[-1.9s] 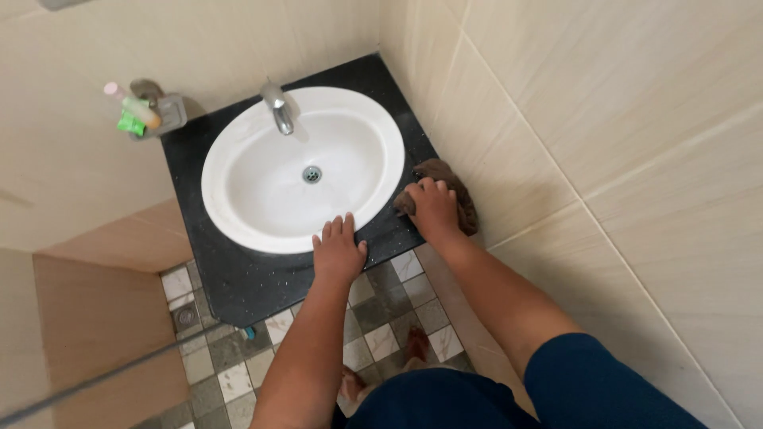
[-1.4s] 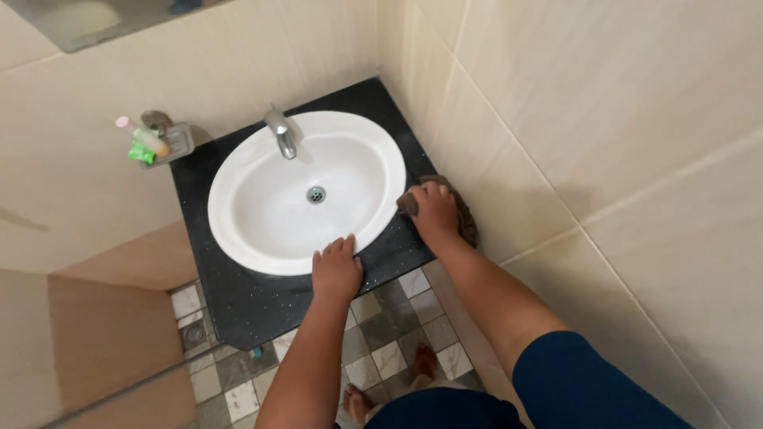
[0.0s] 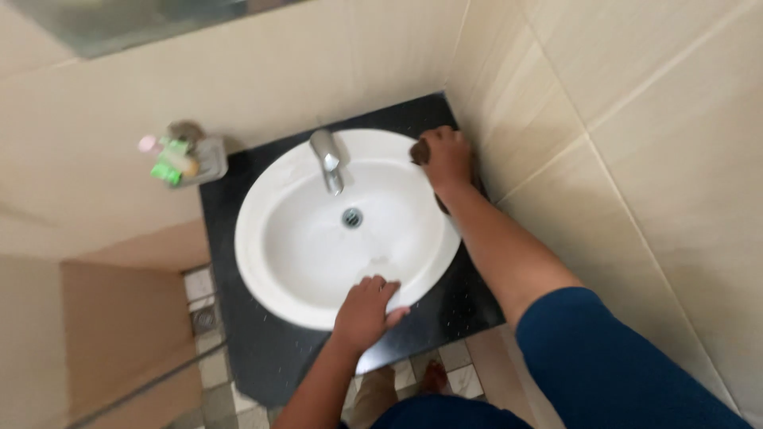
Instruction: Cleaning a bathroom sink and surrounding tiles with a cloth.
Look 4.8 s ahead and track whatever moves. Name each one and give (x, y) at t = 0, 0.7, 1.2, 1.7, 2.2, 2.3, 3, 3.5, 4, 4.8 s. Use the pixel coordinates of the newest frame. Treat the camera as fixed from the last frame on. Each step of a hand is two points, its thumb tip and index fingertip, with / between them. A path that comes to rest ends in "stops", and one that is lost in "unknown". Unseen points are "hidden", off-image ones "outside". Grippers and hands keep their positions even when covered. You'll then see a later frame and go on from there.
brown cloth: (451, 169) (385, 138) (391, 139) (380, 132) (399, 137) (399, 147) (419, 157) (388, 167) (401, 187) (406, 181)
left hand: (406, 312)/(397, 287) (392, 302)/(380, 283) (388, 300)/(375, 282) (392, 298)/(379, 279) (399, 304)/(388, 281) (400, 304)/(390, 281) (330, 141)/(326, 134) (302, 151)/(295, 139) (292, 167)/(281, 163) (300, 184)/(298, 162)
right hand: (425, 157)/(424, 142) (355, 128)/(349, 116) (365, 134)/(362, 113) (363, 126)/(354, 107) (375, 130)/(372, 109) (357, 131)/(348, 110) (378, 144)/(376, 118) (319, 159)/(309, 139) (324, 170)/(317, 149) (347, 177)/(336, 156)

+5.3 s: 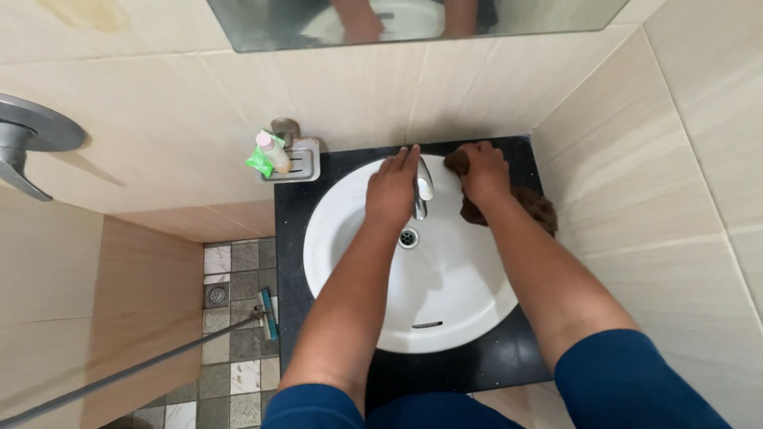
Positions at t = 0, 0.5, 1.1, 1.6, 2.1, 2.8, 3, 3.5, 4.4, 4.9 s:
brown cloth: (503, 200) (509, 204) (530, 212) (539, 251) (547, 271) (562, 296) (558, 291) (553, 261) (551, 259) (516, 247)
left hand: (409, 179)/(417, 148) (420, 194)/(430, 155) (421, 200)/(434, 164) (471, 209)/(463, 191) (479, 248)/(474, 223) (508, 291)/(507, 268) (506, 295)/(504, 269) (482, 234)/(485, 221) (484, 252)/(481, 243) (449, 283)/(440, 258)
right hand: (470, 176)/(463, 152) (453, 184)/(437, 158) (483, 180)/(479, 157) (490, 220)/(480, 199) (489, 244)/(483, 236) (545, 260)/(540, 252) (518, 263)/(519, 246) (494, 230)/(485, 216) (492, 246)/(491, 233) (460, 262)/(455, 260)

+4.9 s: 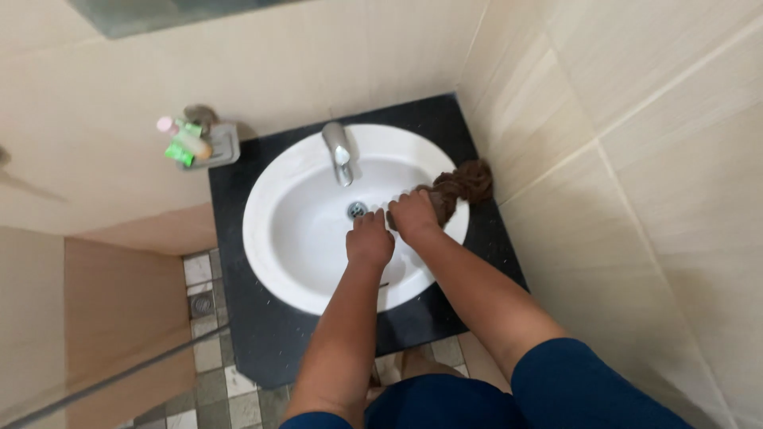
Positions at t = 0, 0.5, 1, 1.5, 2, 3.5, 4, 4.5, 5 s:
brown cloth: (447, 193) (450, 212) (328, 221) (326, 183) (379, 177) (333, 219) (398, 206) (381, 168) (326, 205)
left hand: (388, 233)/(379, 212) (347, 239)/(348, 234) (285, 202)/(287, 184) (296, 183)/(297, 162) (356, 188)/(356, 169) (284, 215)/(282, 194) (332, 221)/(335, 209) (332, 205)/(333, 195) (313, 214)/(309, 198)
right hand: (399, 214)/(395, 213) (379, 238)/(381, 235) (282, 197)/(297, 189) (335, 149)/(358, 149) (393, 151)/(418, 156) (300, 228)/(304, 204) (390, 216)/(391, 209) (382, 162)/(399, 152) (315, 208)/(306, 202)

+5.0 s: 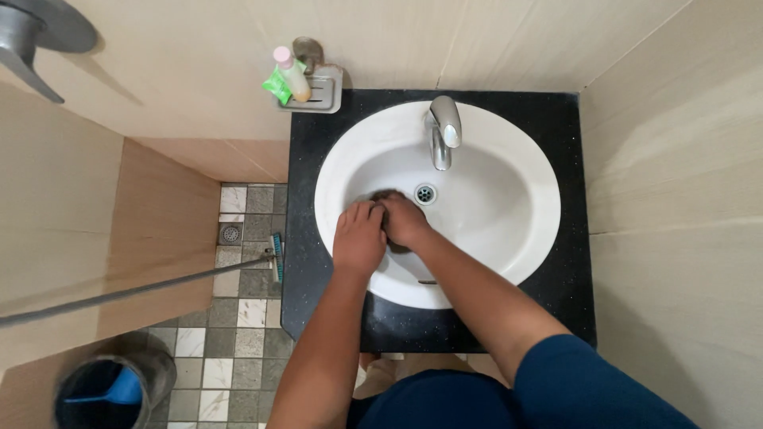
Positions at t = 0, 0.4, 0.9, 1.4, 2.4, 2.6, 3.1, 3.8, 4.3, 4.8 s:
brown cloth: (392, 218) (439, 284) (450, 293) (475, 303) (529, 325) (501, 322) (365, 306) (415, 308) (536, 309) (533, 315)
left hand: (381, 231)/(380, 211) (411, 267)/(407, 256) (405, 280)/(405, 268) (428, 314)/(432, 290) (409, 374)/(409, 340) (388, 364)/(388, 332) (294, 338)/(292, 309) (373, 345)/(368, 325) (484, 389)/(498, 354) (440, 365)/(444, 330)
right hand: (381, 219)/(372, 209) (423, 287)/(417, 270) (423, 304)/(420, 283) (445, 329)/(449, 309) (500, 352)/(508, 329) (466, 347)/(473, 325) (305, 323)/(303, 297) (386, 340)/(382, 321) (516, 343)/(516, 320) (484, 338)/(491, 322)

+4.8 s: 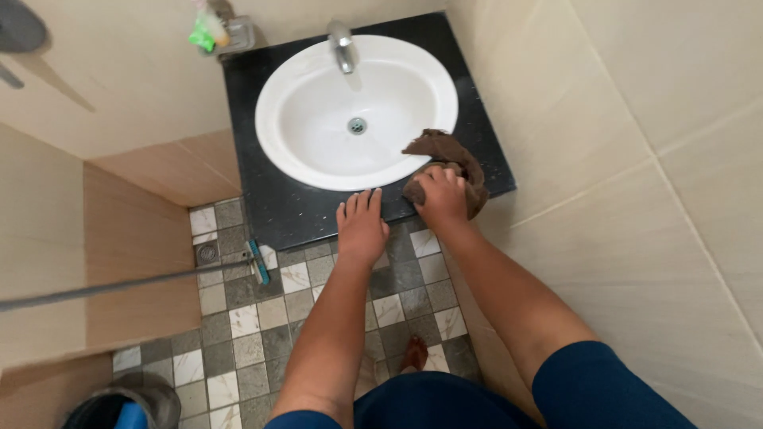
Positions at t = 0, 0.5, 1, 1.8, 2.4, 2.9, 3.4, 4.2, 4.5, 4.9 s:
brown cloth: (449, 166) (387, 203) (319, 212) (389, 183) (469, 180) (472, 175) (405, 201) (338, 202) (383, 193) (454, 180)
left hand: (380, 224)/(377, 192) (300, 226)/(296, 199) (228, 239)/(221, 215) (321, 209)/(320, 181) (403, 216)/(408, 187) (382, 209)/(385, 179) (311, 226)/(309, 198) (266, 221)/(262, 192) (312, 217)/(312, 188) (373, 209)/(379, 180)
right hand: (417, 202)/(417, 182) (330, 222)/(322, 201) (255, 225)/(245, 206) (342, 205)/(335, 188) (431, 202)/(430, 182) (427, 197)/(427, 177) (340, 213)/(337, 198) (290, 212)/(283, 199) (339, 212)/(330, 198) (414, 194)/(408, 178)

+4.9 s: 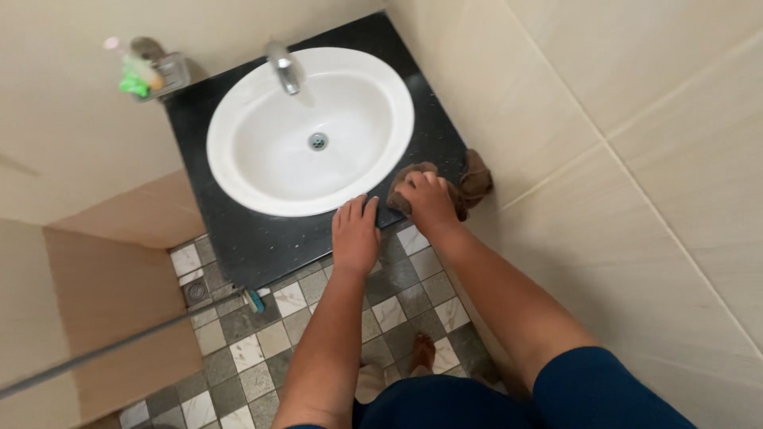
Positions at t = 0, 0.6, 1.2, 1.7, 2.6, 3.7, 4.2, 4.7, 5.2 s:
brown cloth: (448, 187) (474, 179) (376, 212) (300, 225) (223, 154) (270, 177) (307, 218) (350, 223) (409, 180)
left hand: (373, 230)/(374, 200) (403, 222)/(407, 190) (325, 241)/(320, 212) (246, 250)/(237, 225) (188, 175)/(175, 151) (220, 200)/(211, 176) (255, 245)/(248, 218) (294, 219)/(291, 192) (360, 178)/(356, 158)
right hand: (410, 207)/(402, 192) (440, 197)/(436, 177) (357, 223)/(351, 206) (269, 234)/(260, 220) (205, 156)/(184, 141) (232, 189)/(219, 167) (272, 230)/(264, 212) (333, 195)/(326, 181) (400, 142)/(397, 121)

